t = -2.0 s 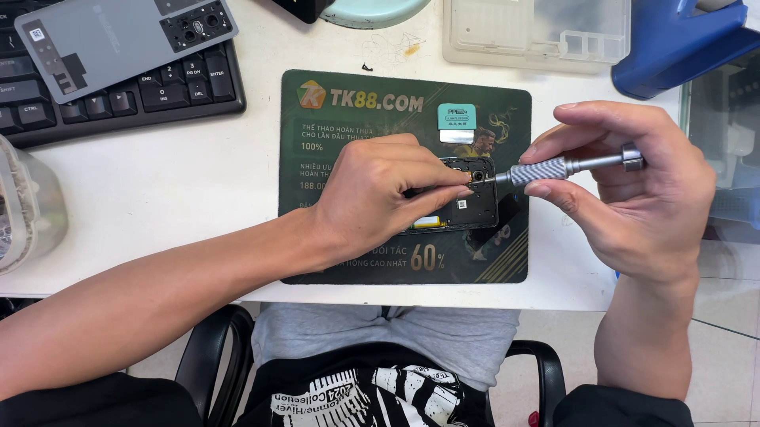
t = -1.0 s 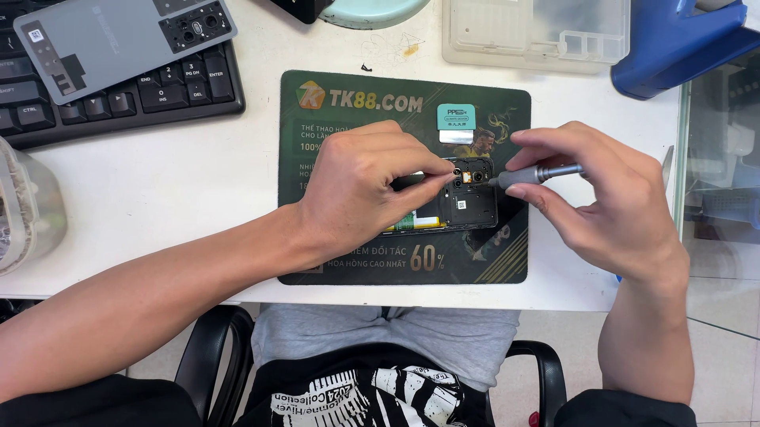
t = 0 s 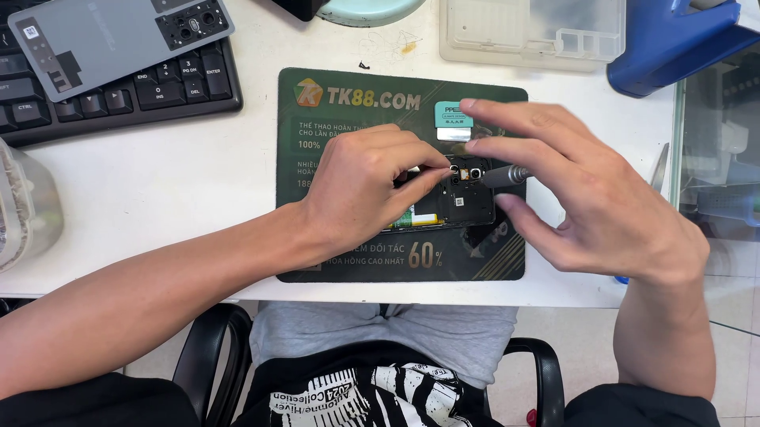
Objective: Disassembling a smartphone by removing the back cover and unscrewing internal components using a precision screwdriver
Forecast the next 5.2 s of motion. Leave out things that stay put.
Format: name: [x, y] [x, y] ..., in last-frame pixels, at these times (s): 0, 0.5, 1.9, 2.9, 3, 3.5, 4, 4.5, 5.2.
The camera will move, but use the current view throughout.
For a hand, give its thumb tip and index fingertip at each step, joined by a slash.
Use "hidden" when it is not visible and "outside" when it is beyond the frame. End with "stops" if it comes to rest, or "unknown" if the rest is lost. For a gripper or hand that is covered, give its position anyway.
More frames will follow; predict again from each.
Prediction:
silver precision screwdriver: [508, 176] [510, 175] [537, 160] [549, 160] [553, 164] [538, 156] [540, 162] [540, 172] [525, 175]
left hand: [448, 170]/[442, 170] [447, 166]/[446, 164] [447, 175]/[446, 174] [442, 175]/[442, 178] [446, 180]/[439, 185] [448, 184]/[441, 187] [451, 181]/[448, 181] [450, 174]/[447, 174] [448, 175]/[443, 176]
right hand: [503, 189]/[473, 148] [513, 190]/[477, 133] [511, 172]/[526, 109] [522, 173]/[549, 103] [525, 177]/[558, 102] [508, 169]/[541, 100] [512, 169]/[541, 107] [515, 177]/[529, 125] [504, 191]/[486, 184]

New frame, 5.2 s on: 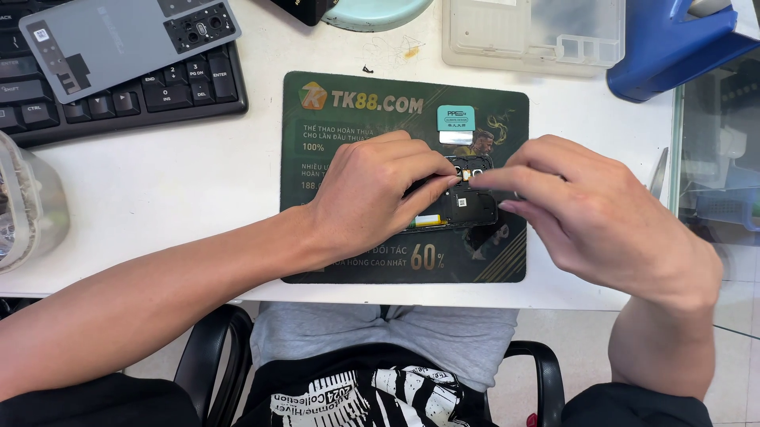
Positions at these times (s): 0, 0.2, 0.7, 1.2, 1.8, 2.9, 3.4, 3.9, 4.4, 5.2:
silver precision screwdriver: [527, 178] [523, 179] [520, 190] [513, 190] [518, 192] [550, 179] [554, 193] [545, 196] [518, 220] [525, 218]
opened black smartphone: [425, 195] [424, 191] [418, 187] [420, 191] [417, 191] [414, 189] stops
left hand: [451, 178]/[446, 179] [452, 178]/[447, 176] [429, 154]/[426, 169] [423, 160]/[425, 176] [452, 176]/[439, 179] [466, 203]/[470, 190] [462, 195]/[455, 194] [460, 193]/[451, 190] [457, 192]/[447, 189] [453, 189]/[444, 187]
right hand: [506, 193]/[488, 187] [498, 200]/[493, 161] [507, 193]/[501, 182] [498, 189]/[484, 150] [499, 211]/[485, 157] [519, 195]/[554, 115] [531, 207]/[544, 143] [524, 212]/[528, 153] [506, 216]/[503, 211] [519, 231]/[497, 213]

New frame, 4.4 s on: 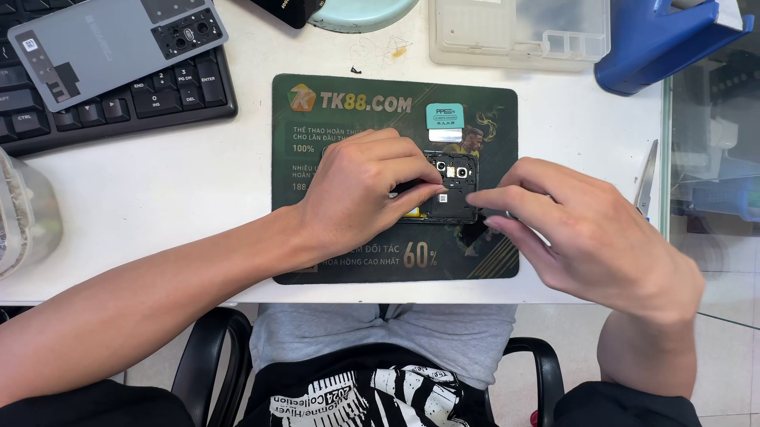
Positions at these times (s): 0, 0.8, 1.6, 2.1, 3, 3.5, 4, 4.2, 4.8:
silver precision screwdriver: [505, 213] [512, 211] [512, 206] [516, 208] [530, 188] [534, 181] [492, 196] [489, 199] [471, 205]
left hand: [444, 187]/[435, 185] [440, 185]/[432, 183] [442, 178]/[436, 176] [441, 192]/[434, 186] [450, 209]/[448, 202] [442, 192]/[435, 190] [436, 174]/[424, 173] [437, 173]/[424, 172] [429, 170]/[421, 172]
right hand: [494, 210]/[490, 205] [507, 225]/[484, 207] [499, 223]/[482, 181] [493, 228]/[494, 181] [504, 200]/[528, 161] [509, 193]/[533, 153] [472, 209]/[477, 177] [469, 210]/[470, 183] [446, 228]/[411, 212]

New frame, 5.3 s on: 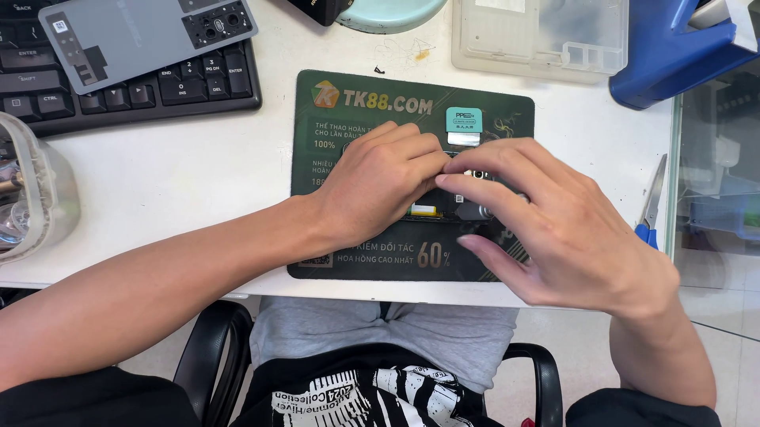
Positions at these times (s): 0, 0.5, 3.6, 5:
silver precision screwdriver: [477, 211] [483, 212] [569, 184] [551, 175]
left hand: [445, 170]/[435, 173] [453, 173]/[442, 174] [518, 69]/[522, 57] [560, 32]/[524, 54]
right hand: [473, 224]/[444, 183] [487, 229]/[454, 189] [545, 186]/[589, 143] [527, 177]/[567, 136]

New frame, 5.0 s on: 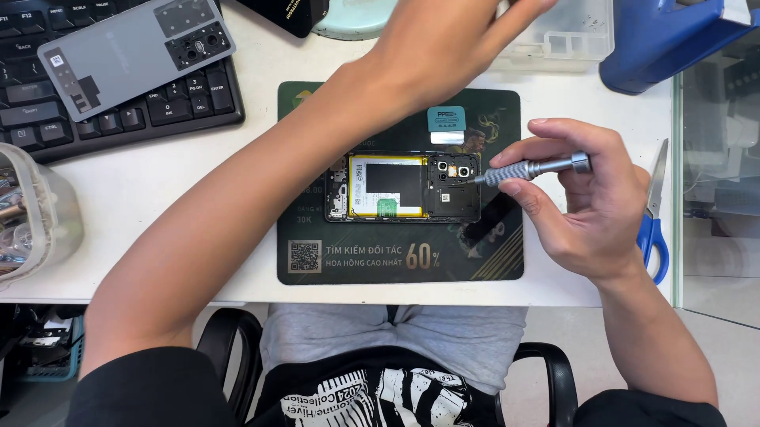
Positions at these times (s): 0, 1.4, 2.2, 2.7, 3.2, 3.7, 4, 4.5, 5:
silver precision screwdriver: [526, 170] [470, 177] [452, 176] [442, 185] [447, 186] [452, 176] [450, 176] [447, 177] [444, 177]
left hand: [522, 24]/[491, 49] [410, 240]/[436, 151] [410, 236]/[431, 153] [410, 235]/[430, 155] [410, 235]/[431, 157] [410, 234]/[428, 156] [410, 235]/[426, 158] [409, 233]/[422, 162] [411, 234]/[418, 156]
right hand: [503, 173]/[537, 129] [463, 184]/[465, 145] [447, 190]/[438, 158] [441, 196]/[427, 171] [449, 193]/[437, 187] [432, 172]/[486, 181] [438, 188]/[470, 186] [441, 185]/[440, 184] [453, 187]/[413, 149]

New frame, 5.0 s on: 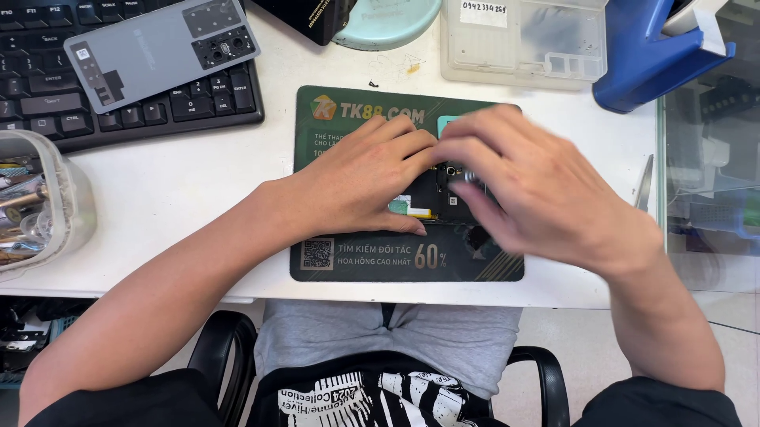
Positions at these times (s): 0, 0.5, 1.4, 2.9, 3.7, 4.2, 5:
silver precision screwdriver: [470, 177] [470, 181] [538, 158] [626, 136] stops
left hand: [422, 235]/[432, 161] [422, 236]/[436, 161] [455, 188]/[449, 185] [458, 191]/[456, 186] [455, 201]/[451, 196] stops
right hand: [470, 189]/[436, 152] [480, 191]/[445, 153] [511, 172]/[547, 118] [477, 182]/[477, 179] [468, 191]/[461, 187] stops

